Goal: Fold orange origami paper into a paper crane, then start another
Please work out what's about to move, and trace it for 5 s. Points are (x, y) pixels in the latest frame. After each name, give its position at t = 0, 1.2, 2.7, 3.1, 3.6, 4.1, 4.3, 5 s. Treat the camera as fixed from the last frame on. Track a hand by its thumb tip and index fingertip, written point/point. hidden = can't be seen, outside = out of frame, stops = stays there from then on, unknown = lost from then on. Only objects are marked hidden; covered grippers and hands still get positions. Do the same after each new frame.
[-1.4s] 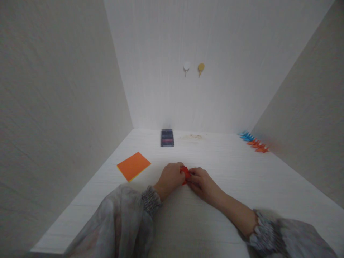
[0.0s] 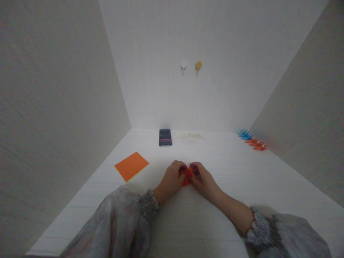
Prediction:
partly folded orange origami paper: (187, 176) (189, 176) (194, 172) (193, 171) (193, 174) (191, 171) (190, 173) (190, 175)
left hand: (183, 173)/(187, 169) (183, 171)/(187, 168) (193, 174)/(191, 166) (188, 170)/(187, 166) (190, 171)/(187, 171) (187, 168)/(185, 167) (189, 169)/(186, 168) (191, 172)/(187, 168)
right hand: (191, 175)/(190, 167) (193, 172)/(188, 168) (200, 172)/(192, 170) (200, 171)/(192, 168) (200, 174)/(191, 170) (197, 173)/(196, 169) (198, 173)/(195, 172) (194, 171)/(193, 169)

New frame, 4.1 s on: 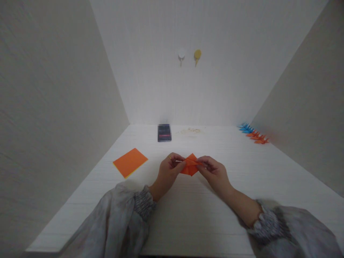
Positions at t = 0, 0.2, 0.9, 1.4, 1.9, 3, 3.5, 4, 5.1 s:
partly folded orange origami paper: (191, 165) (190, 167) (189, 169) (191, 170) (192, 172) (193, 175) (194, 175) (193, 178) (190, 177)
left hand: (187, 162)/(184, 161) (188, 163)/(186, 161) (190, 166)/(187, 162) (191, 168)/(187, 164) (193, 171)/(189, 166) (193, 166)/(191, 168) stops
right hand: (197, 166)/(196, 163) (198, 167)/(195, 166) (194, 164)/(192, 162) (197, 162)/(191, 162) (196, 162)/(191, 162) (195, 164)/(188, 165) stops

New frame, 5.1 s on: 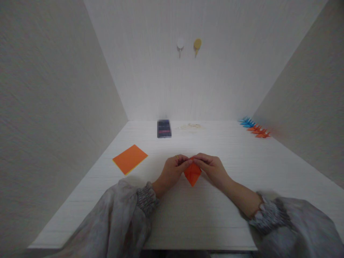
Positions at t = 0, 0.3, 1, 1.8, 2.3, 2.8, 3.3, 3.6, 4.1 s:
left hand: (192, 161)/(192, 163) (192, 161)/(192, 163) (192, 161)/(193, 164) (193, 163)/(192, 164) (195, 166)/(194, 166) (195, 170)/(194, 163) (196, 175)/(193, 165) (197, 175)/(194, 166) (195, 168)/(192, 167)

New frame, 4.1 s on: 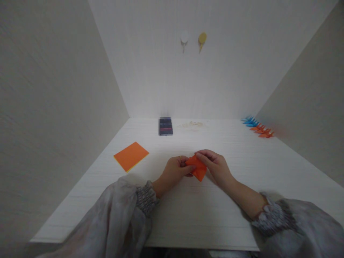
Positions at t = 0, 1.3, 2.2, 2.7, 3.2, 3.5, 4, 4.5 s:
partly folded orange origami paper: (197, 168) (188, 150) (185, 148) (190, 151) (189, 150) (187, 150) (187, 149) (185, 148)
left hand: (198, 166)/(195, 165) (187, 152)/(184, 152) (184, 149)/(181, 151) (191, 156)/(187, 154) (190, 154)/(187, 152) (189, 153)/(186, 151) (188, 153)/(185, 151) (186, 151)/(182, 150)
right hand: (198, 155)/(196, 156) (195, 158)/(196, 159) (191, 160)/(195, 154) (194, 156)/(194, 161) (197, 155)/(196, 162) (195, 157)/(194, 160) (199, 156)/(195, 162) (202, 154)/(198, 160)

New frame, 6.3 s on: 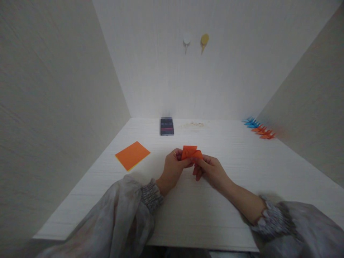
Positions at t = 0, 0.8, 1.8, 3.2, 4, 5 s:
partly folded orange origami paper: (191, 153) (193, 159) (191, 159) (183, 153) (191, 158) (191, 167)
left hand: (195, 158)/(189, 155) (194, 160)/(194, 161) (191, 159)/(188, 164) (187, 154)/(186, 153) (189, 151)/(192, 152) (192, 154)/(190, 156)
right hand: (195, 158)/(194, 165) (196, 158)/(196, 164) (196, 160)/(194, 162) (192, 165)/(188, 152) (202, 156)/(193, 153) (192, 164)/(194, 168)

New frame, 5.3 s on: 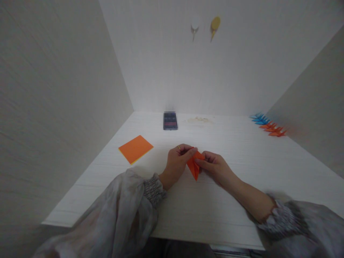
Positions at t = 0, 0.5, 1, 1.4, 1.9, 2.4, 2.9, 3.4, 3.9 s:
partly folded orange origami paper: (195, 163) (194, 164) (196, 162) (196, 163) (196, 164) (196, 165) (197, 160) (192, 151) (193, 153)
left hand: (197, 149)/(195, 151) (195, 147)/(192, 154) (199, 151)/(197, 155) (196, 150)/(197, 152) (193, 148)/(195, 152) (194, 149)/(194, 152) (199, 154)/(198, 158) unknown
right hand: (196, 160)/(199, 164) (195, 162)/(199, 165) (197, 160)/(201, 163) (198, 160)/(201, 164) (197, 162)/(201, 165) (197, 162)/(200, 166) (200, 157)/(203, 161) (199, 155)/(198, 155) (201, 153)/(200, 153)

